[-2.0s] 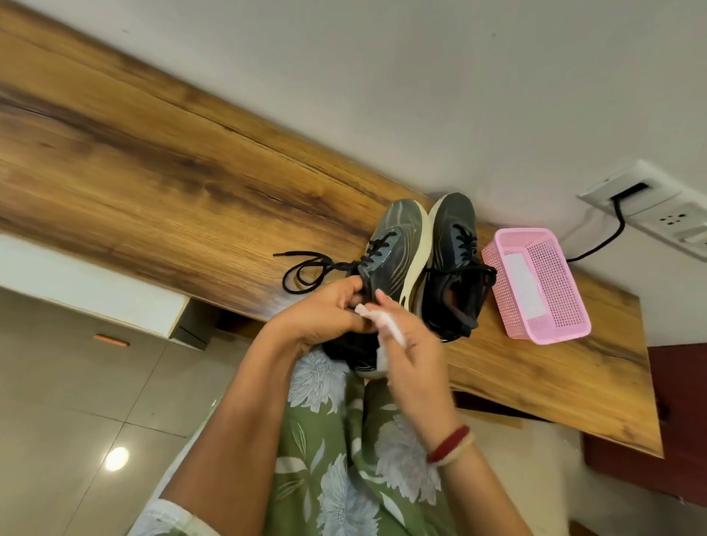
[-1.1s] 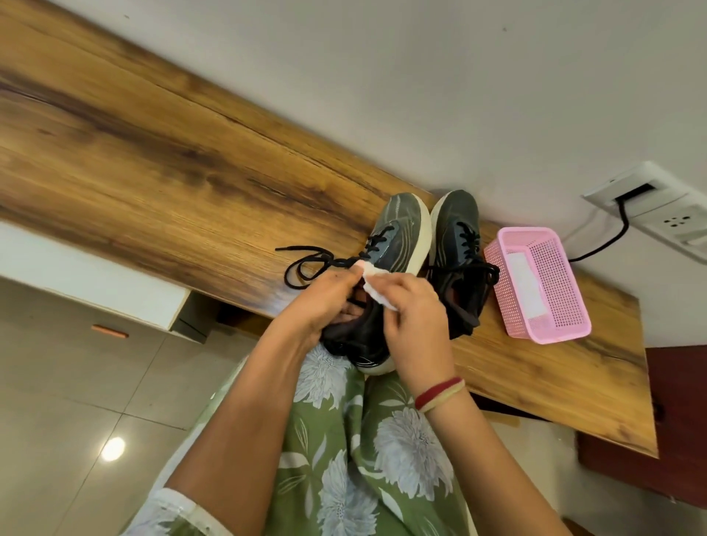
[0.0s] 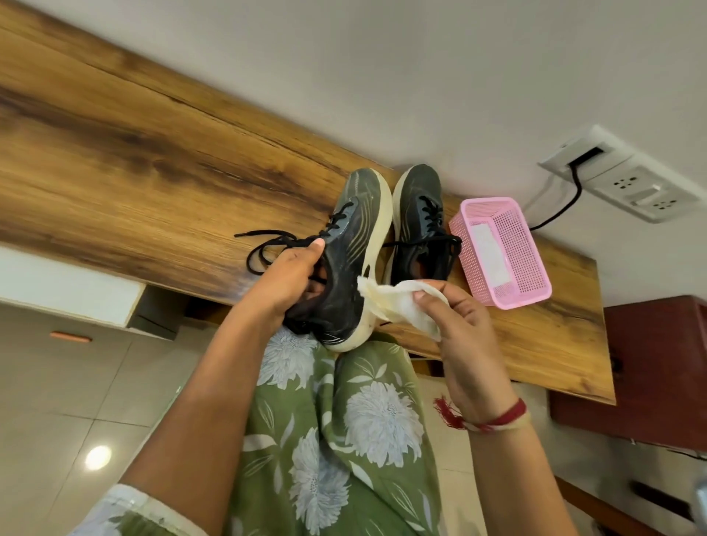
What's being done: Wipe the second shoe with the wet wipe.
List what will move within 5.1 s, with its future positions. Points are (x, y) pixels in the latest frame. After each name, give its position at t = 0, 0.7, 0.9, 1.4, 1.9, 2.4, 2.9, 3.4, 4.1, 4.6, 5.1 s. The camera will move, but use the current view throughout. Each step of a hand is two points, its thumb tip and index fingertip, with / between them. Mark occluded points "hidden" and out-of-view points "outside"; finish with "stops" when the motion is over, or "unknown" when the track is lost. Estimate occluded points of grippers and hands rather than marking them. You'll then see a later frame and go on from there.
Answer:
dark grey sneaker with white sole: (348, 257) (350, 257) (352, 258) (351, 257) (349, 250) (345, 250) (344, 255) (342, 251) (348, 233) (342, 248) (354, 311)
white wet wipe: (400, 302) (421, 298) (409, 261) (357, 262) (339, 263) (321, 278) (379, 265) (331, 282) (326, 249) (310, 300) (390, 298)
left hand: (323, 236)/(335, 262) (325, 236)/(335, 261) (326, 236)/(336, 261) (326, 237)/(340, 260) (324, 236)/(325, 266) (319, 237)/(326, 268) (317, 234)/(323, 264) (314, 233)/(321, 265) (315, 236)/(327, 260) (311, 232)/(320, 258) (353, 306)/(359, 308)
right hand: (414, 295)/(402, 285) (408, 297)/(426, 260) (400, 271)/(410, 233) (360, 279)/(352, 253) (361, 283)/(344, 259) (343, 302)/(321, 280) (381, 271)/(369, 248) (350, 301)/(332, 282) (347, 268)/(329, 252) (332, 328)/(307, 313) (393, 296)/(372, 286)

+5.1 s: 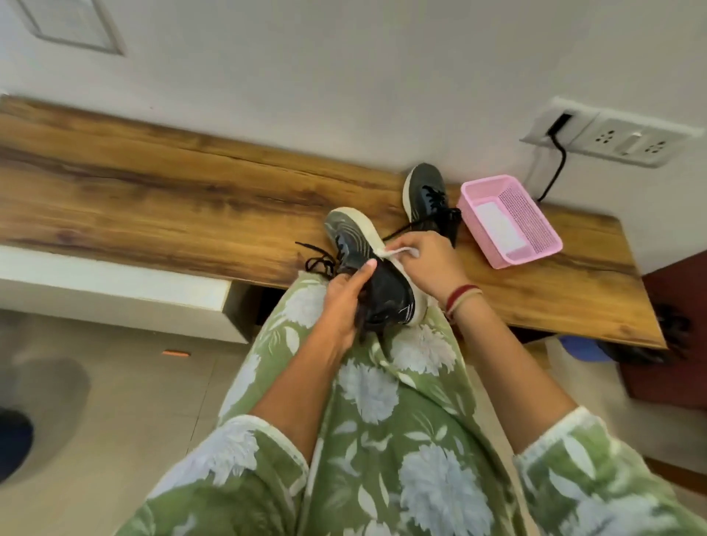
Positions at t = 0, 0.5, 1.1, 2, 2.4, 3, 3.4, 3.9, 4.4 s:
dark grey sneaker with white sole: (376, 269) (358, 278) (354, 276) (375, 283) (369, 273) (368, 273) (368, 271) (369, 270) (372, 261)
white wet wipe: (400, 253) (374, 288) (376, 276) (420, 301) (392, 304) (374, 329) (438, 279) (417, 299) (411, 277)
left hand: (373, 262)/(381, 269) (360, 283)/(383, 292) (355, 280)/(374, 288) (375, 280)/(394, 289) (367, 274)/(387, 281) (361, 270)/(380, 281) (401, 291)/(392, 273) (388, 288)/(397, 278) (374, 260)/(372, 251)
right hand: (401, 250)/(385, 247) (393, 285)/(375, 283) (393, 275)/(374, 270) (428, 311)/(416, 282) (417, 315)/(397, 294) (390, 340)/(371, 324) (440, 278)/(430, 264) (420, 305)/(413, 289) (427, 293)/(415, 277)

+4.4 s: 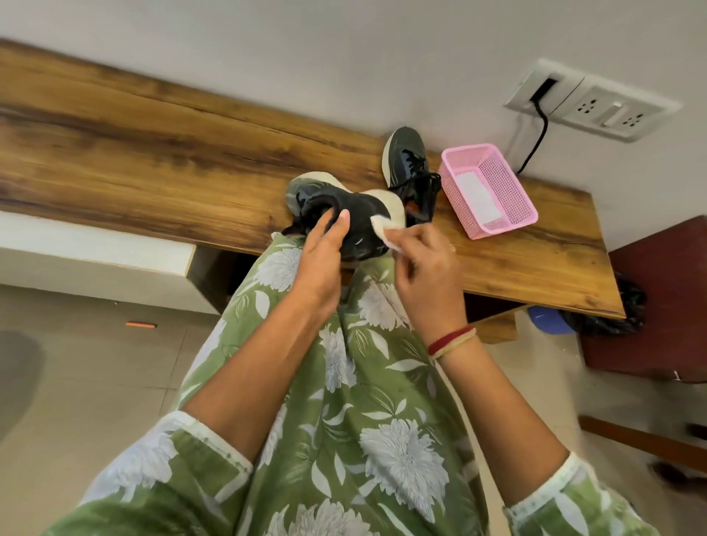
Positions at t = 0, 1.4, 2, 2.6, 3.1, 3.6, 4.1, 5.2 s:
dark grey sneaker with white sole: (345, 216) (332, 189) (331, 184) (337, 182) (346, 190) (352, 199) (360, 211) (348, 223)
white wet wipe: (384, 231) (324, 227) (337, 233) (363, 189) (368, 194) (373, 214) (380, 243) (356, 263)
left hand: (347, 213)/(345, 206) (321, 194)/(338, 192) (311, 195)/(343, 184) (316, 190)/(347, 182) (335, 196)/(352, 185) (354, 211)/(369, 198) (365, 225)/(379, 212) (345, 235)/(357, 220)
right hand: (400, 248)/(388, 232) (332, 243)/(322, 229) (342, 244)/(338, 235) (373, 202)/(367, 184) (379, 205)/(376, 190) (385, 223)/(379, 212) (385, 255)/(379, 242) (376, 268)/(365, 258)

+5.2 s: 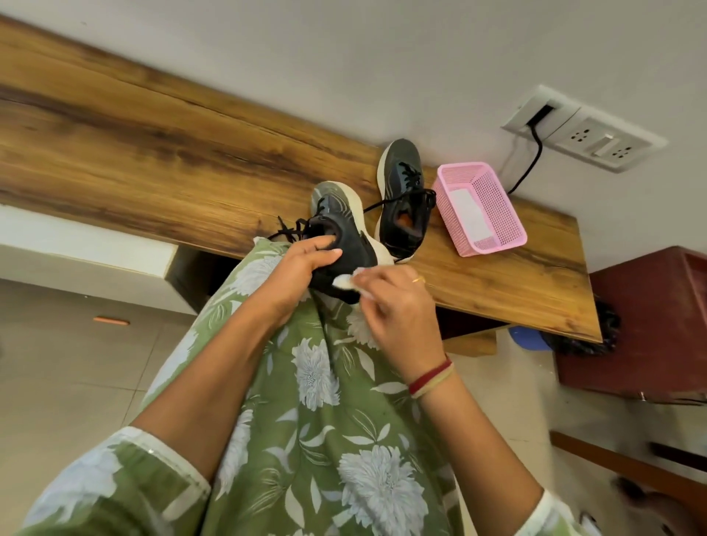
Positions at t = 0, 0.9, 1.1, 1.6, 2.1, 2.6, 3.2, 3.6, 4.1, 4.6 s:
dark grey sneaker with white sole: (342, 240) (343, 241) (335, 240) (333, 252) (349, 201) (357, 197) (346, 210) (284, 211) (297, 220) (298, 219)
white wet wipe: (348, 283) (375, 230) (347, 267) (362, 290) (358, 202) (413, 215) (395, 206) (378, 240) (397, 249) (404, 266)
left hand: (338, 252)/(351, 237) (336, 265)/(351, 242) (332, 271)/(349, 250) (341, 224)/(340, 248) (347, 203)/(360, 219) (375, 192)/(357, 203) (335, 205)/(327, 193) (287, 206)/(277, 196) (312, 206)/(302, 201) (308, 206)/(300, 199)
right hand: (369, 289)/(358, 278) (384, 238)/(370, 225) (357, 277)/(343, 270) (359, 271)/(353, 262) (362, 216)/(354, 197) (410, 217)/(411, 197) (401, 221)/(396, 196) (377, 241)/(372, 223) (403, 249)/(396, 240) (410, 242)/(409, 240)

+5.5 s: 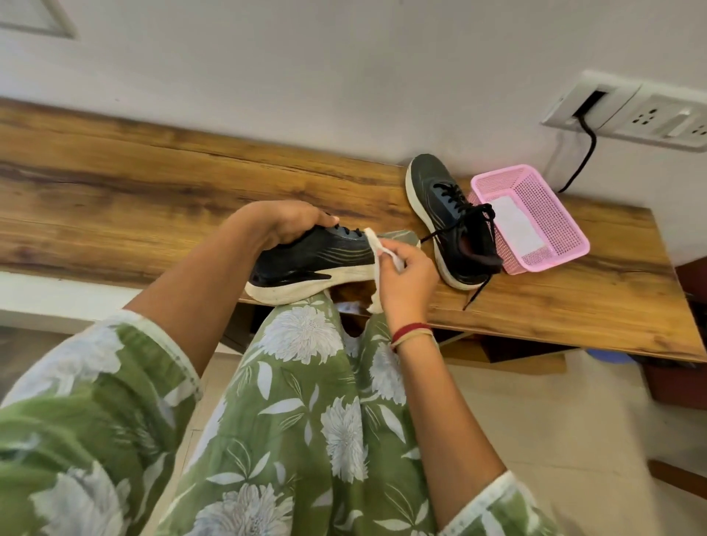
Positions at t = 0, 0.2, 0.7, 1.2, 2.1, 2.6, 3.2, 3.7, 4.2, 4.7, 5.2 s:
dark grey sneaker with white sole: (329, 257) (338, 259) (352, 260) (356, 268) (352, 267) (349, 264) (341, 262) (342, 254) (335, 248) (328, 245) (321, 237)
white wet wipe: (380, 256) (357, 253) (376, 240) (389, 256) (381, 255) (358, 256) (365, 254) (363, 253) (326, 246) (336, 239) (321, 240)
left hand: (342, 220)/(329, 245) (350, 218)/(342, 246) (361, 221)/(359, 254) (371, 229)/(365, 249) (361, 230)/(358, 252) (355, 226)/(355, 250) (351, 218)/(342, 250) (333, 261)/(337, 201) (315, 236)/(300, 231) (305, 235)/(299, 192) (318, 284)/(299, 227)
right hand: (384, 250)/(380, 235) (358, 263)/(350, 246) (389, 254)/(378, 237) (394, 264)/(385, 249) (391, 268)/(381, 251) (375, 271)/(364, 253) (378, 267)/(366, 251) (379, 265)/(366, 246) (339, 258)/(328, 248) (351, 245)/(343, 236) (332, 246)/(328, 244)

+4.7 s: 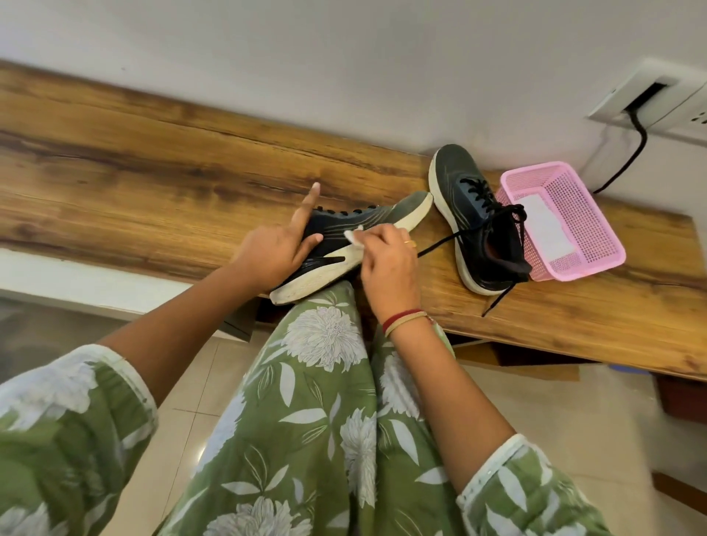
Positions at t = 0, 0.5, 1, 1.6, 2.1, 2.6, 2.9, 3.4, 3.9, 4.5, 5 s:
dark grey sneaker with white sole: (345, 241) (337, 233) (334, 234) (335, 233) (335, 233) (339, 233) (339, 234) (333, 232) (337, 235) (340, 232) (360, 254)
white wet wipe: (353, 236) (337, 236) (334, 239) (341, 230) (341, 226) (365, 203) (360, 205) (352, 211) (343, 218) (392, 186) (420, 251)
left hand: (320, 230)/(317, 182) (332, 284)/(314, 219) (331, 282)/(312, 221) (329, 281)/(312, 221) (331, 280)/(313, 222) (333, 283)/(318, 227) (332, 284)/(323, 230) (326, 275)/(337, 241) (324, 273)/(334, 245) (325, 275)/(335, 243) (375, 265)/(360, 218)
right hand: (370, 244)/(361, 233) (350, 243)/(344, 240) (345, 239)/(339, 241) (349, 233)/(348, 233) (358, 234)/(354, 231) (382, 194)/(372, 192) (380, 200)/(370, 198) (343, 226)/(334, 228) (359, 204)/(344, 205) (413, 178)/(397, 176) (425, 258)/(417, 249)

